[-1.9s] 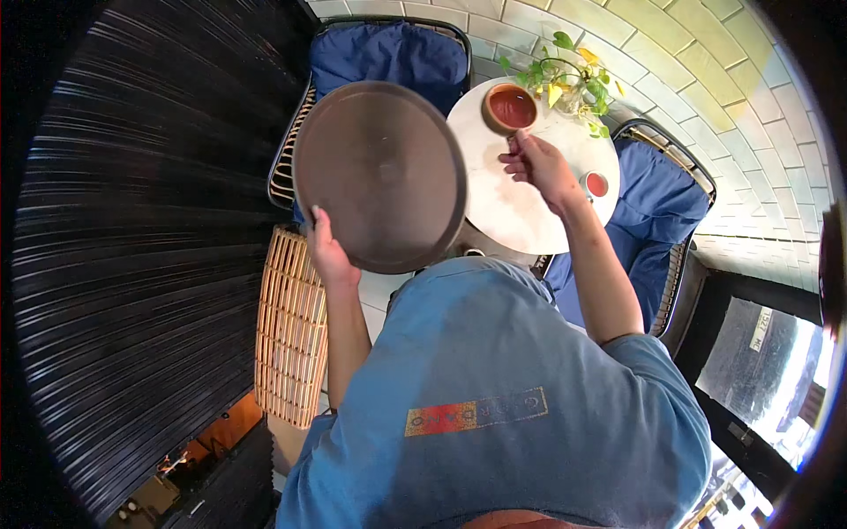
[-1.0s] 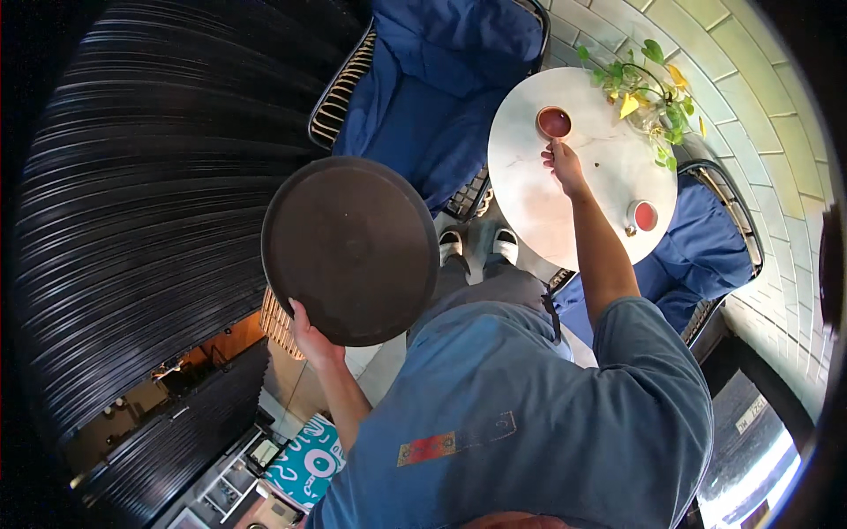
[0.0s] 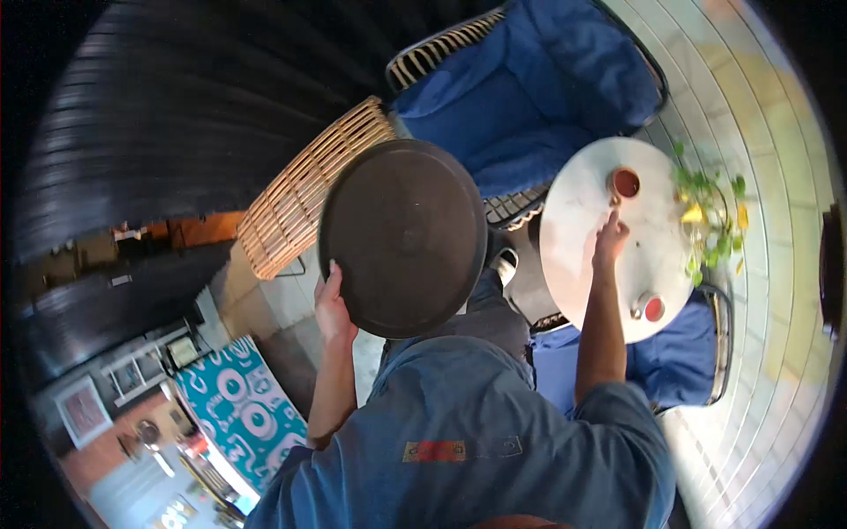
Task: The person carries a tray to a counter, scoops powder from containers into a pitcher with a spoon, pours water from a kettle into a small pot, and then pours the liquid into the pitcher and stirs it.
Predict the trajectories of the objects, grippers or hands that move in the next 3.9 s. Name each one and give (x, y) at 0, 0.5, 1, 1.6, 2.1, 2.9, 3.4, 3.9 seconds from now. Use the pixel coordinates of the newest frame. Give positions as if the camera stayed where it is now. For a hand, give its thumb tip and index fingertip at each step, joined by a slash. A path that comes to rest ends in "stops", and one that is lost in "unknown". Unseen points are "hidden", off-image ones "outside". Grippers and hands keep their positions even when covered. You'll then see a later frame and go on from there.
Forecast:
round dark brown tray: (402, 238) (327, 268) (235, 355) (210, 377) (190, 361) (160, 339) (149, 338) (151, 358)
left hand: (331, 260)/(344, 248) (268, 330)/(283, 308) (248, 409)/(251, 391) (229, 420)/(231, 413) (204, 395)/(208, 390) (163, 369)/(167, 365) (154, 363)/(158, 360) (160, 380)/(167, 379)
right hand: (615, 205)/(608, 215) (413, 214)/(401, 216) (226, 286)/(231, 290) (185, 319)/(198, 322) (167, 313)/(178, 312) (153, 303)/(158, 303) (138, 304)/(144, 305) (137, 331)/(142, 333)

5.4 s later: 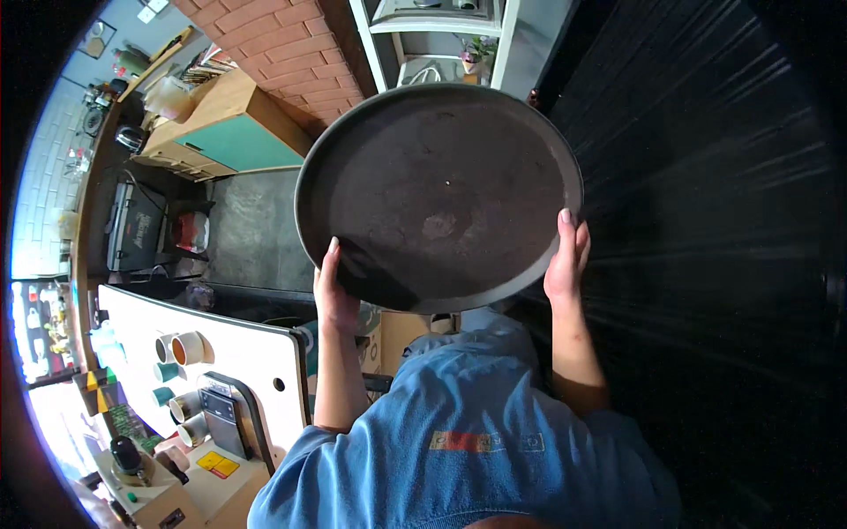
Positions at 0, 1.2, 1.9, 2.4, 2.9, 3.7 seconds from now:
round dark brown tray: (438, 198) (218, 177) (193, 140) (217, 122) (238, 112) (246, 113)
left hand: (330, 242)/(340, 227) (193, 246)/(204, 244) (158, 176)/(161, 186) (183, 128)/(189, 132) (206, 114)/(212, 119) (220, 119)/(223, 123)
right hand: (564, 209)/(557, 200) (264, 105)/(266, 104) (234, 94)/(239, 89) (256, 108)/(263, 99) (274, 107)/(286, 98) (267, 105)/(281, 96)

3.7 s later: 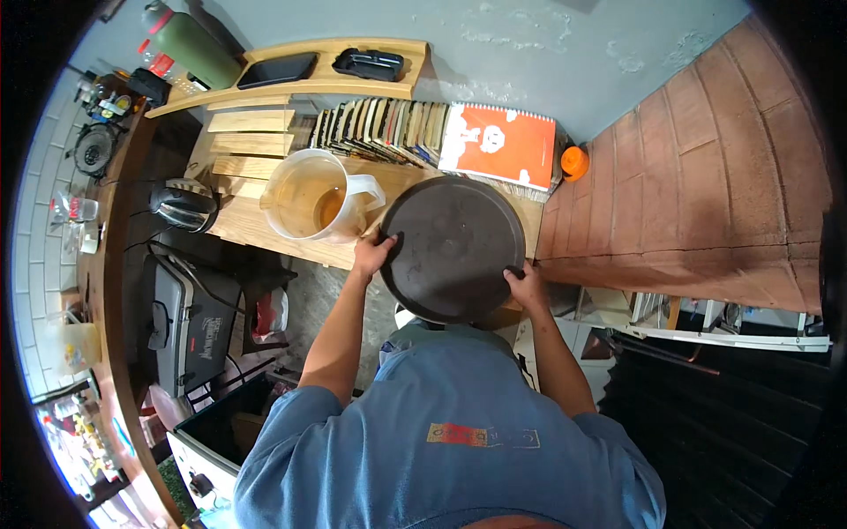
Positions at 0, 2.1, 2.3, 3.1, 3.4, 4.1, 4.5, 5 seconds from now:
left hand: (394, 235)/(381, 225) (278, 492)/(281, 492) (284, 493)/(287, 493) (302, 499)/(306, 494) (300, 499)/(303, 494) (298, 500)/(298, 496) stops
right hand: (505, 267)/(517, 251) (217, 440)/(224, 434) (193, 470)/(193, 469) (208, 508)/(208, 509) (202, 511)/(203, 513) (210, 512)/(209, 512) (208, 513)/(208, 513) (173, 507)/(181, 505)

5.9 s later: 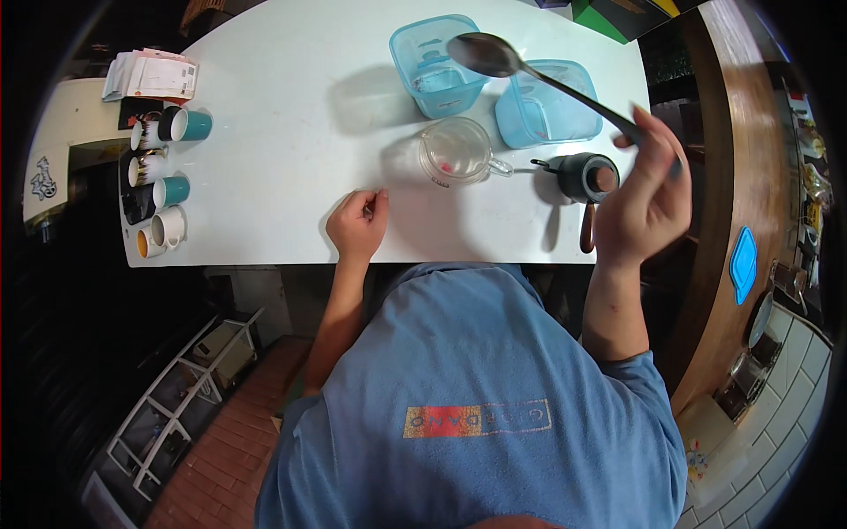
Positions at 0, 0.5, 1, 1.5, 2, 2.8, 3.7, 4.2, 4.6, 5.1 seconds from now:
long metal spoon: (556, 86) (457, 57) (442, 45) (441, 54) (445, 64) (515, 56) (528, 83) (451, 81) (474, 57) (474, 57)
left hand: (383, 186)/(375, 197) (386, 196)/(378, 207) (385, 200)/(376, 213) (386, 197)/(378, 210) (387, 196)/(377, 209) (389, 188)/(380, 200) (389, 181)/(378, 195) (396, 182)/(383, 197) (404, 187)/(391, 203) (433, 195)/(429, 183)
right hand: (650, 132)/(635, 107) (472, 63)/(476, 52) (462, 66)/(466, 53) (468, 70)/(468, 60) (469, 68)/(472, 64) (595, 49)/(572, 55) (592, 127)/(591, 111) (463, 61)/(470, 53) (553, 80)/(577, 61) (632, 185)/(651, 179)

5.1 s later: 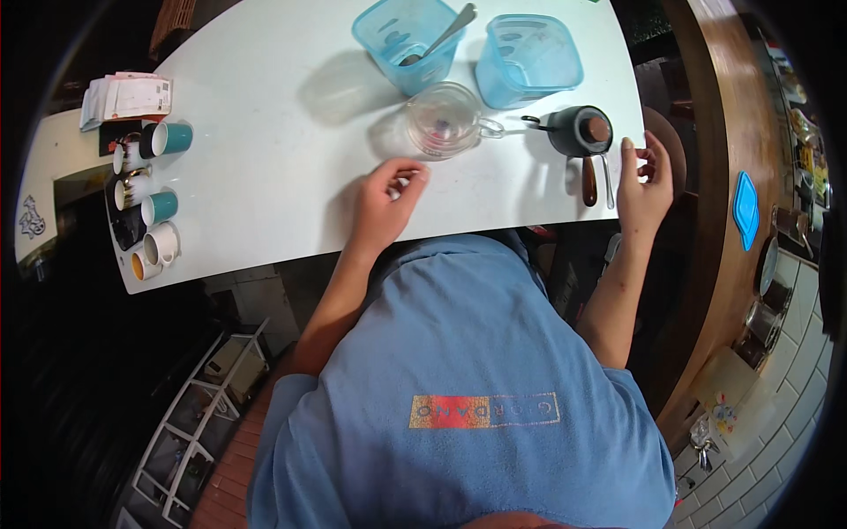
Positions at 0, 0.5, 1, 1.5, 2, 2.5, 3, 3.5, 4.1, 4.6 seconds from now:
small black gooseneck pot with wooden handle: (578, 132) (578, 132) (578, 132) (578, 132) (578, 132) (572, 131) (572, 131) (572, 131) (570, 137) (553, 225)
black pot lid with wooden knob: (594, 128) (594, 128) (594, 128) (594, 128) (594, 128) (594, 128) (631, 130) (616, 169) (625, 174) (625, 174)
left hand: (426, 172)/(420, 161) (523, 159)/(486, 103) (487, 152)/(492, 130) (452, 149)/(456, 166) (432, 151)/(429, 160) (420, 150)/(417, 154) (401, 164)/(363, 140) (545, 184)/(535, 165) (562, 169)/(561, 172) (534, 242)/(518, 250)
right hand: (625, 139)/(643, 131) (589, 161)/(575, 170) (566, 163)/(561, 160) (594, 146)/(597, 154) (570, 153)/(564, 170) (597, 141)/(615, 137) (619, 128)/(636, 116) (608, 169)/(623, 158) (625, 248)/(641, 238) (574, 375)/(597, 380)

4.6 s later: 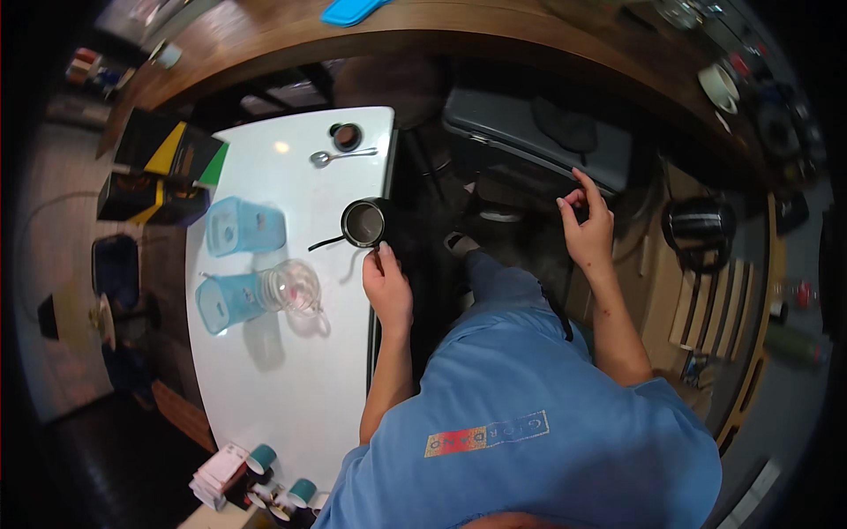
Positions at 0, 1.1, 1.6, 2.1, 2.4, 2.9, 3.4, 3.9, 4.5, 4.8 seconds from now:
small black gooseneck pot with wooden handle: (368, 222) (613, 182) (625, 159) (648, 148) (647, 159) (651, 153) (658, 149) stops
steel and black electric kettle: (699, 229) (683, 221) (712, 221) (720, 212) (714, 199) (715, 185) stops
left hand: (385, 239)/(395, 253) (609, 206)/(604, 215) (615, 178)/(606, 181) (633, 167)/(615, 167) (630, 178)/(613, 178) (635, 174)/(617, 177) (643, 169)/(625, 169) (647, 170)/(629, 171) unknown
right hand: (563, 198)/(573, 168) (701, 250)/(695, 253) (740, 251)/(732, 257) (779, 212)/(768, 222) (770, 186)/(763, 200) (763, 165)/(758, 176) (764, 161)/(758, 170) (763, 167)/(759, 177) stops

